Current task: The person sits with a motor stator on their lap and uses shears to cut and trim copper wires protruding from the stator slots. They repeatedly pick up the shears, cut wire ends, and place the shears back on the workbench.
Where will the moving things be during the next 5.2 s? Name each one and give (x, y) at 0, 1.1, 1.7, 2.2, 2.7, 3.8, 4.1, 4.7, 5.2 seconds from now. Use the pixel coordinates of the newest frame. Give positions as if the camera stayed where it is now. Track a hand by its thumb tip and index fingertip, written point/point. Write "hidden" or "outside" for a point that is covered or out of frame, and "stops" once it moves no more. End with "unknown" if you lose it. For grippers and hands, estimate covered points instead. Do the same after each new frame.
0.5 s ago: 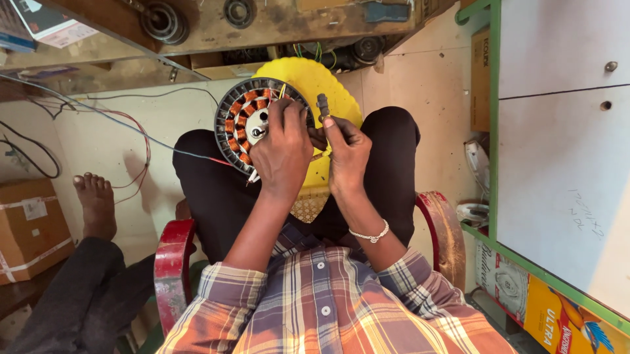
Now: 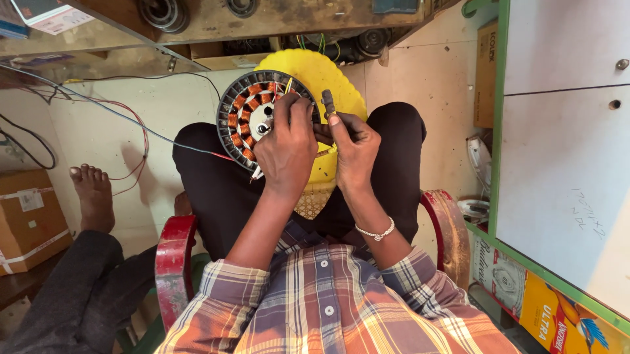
left hand: (307, 106)/(299, 105) (309, 104)/(302, 100) (305, 105)/(302, 101) (307, 105)/(303, 100) (308, 106)/(302, 102) (306, 108)/(300, 102) (305, 110)/(301, 103) (313, 205)/(311, 195) (292, 228)/(293, 220)

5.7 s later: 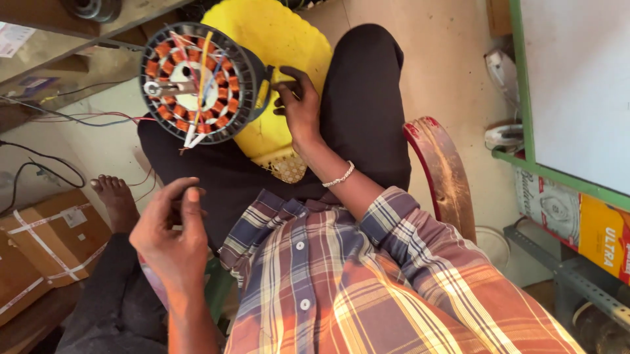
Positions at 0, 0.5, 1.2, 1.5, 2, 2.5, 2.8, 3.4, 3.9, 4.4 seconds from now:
motor stator with copper windings: (197, 85) (197, 85) (197, 85) (197, 85) (188, 95) (195, 100) (202, 104) stops
left hand: (189, 188)/(189, 180) (170, 182)/(149, 169) (163, 181)/(158, 172) (161, 175)/(159, 167) (177, 159)/(181, 164) (163, 154)/(164, 150) (159, 150)/(160, 147) (156, 146)/(160, 144) stops
right hand: (282, 88)/(283, 72) (288, 83)/(284, 77) (304, 117)/(302, 113) (300, 112)/(297, 109) (195, 161)/(176, 154) (241, 73)/(237, 56) (242, 81)/(241, 69) (248, 81)/(247, 66) (242, 81)/(246, 69) (240, 83)/(243, 73)

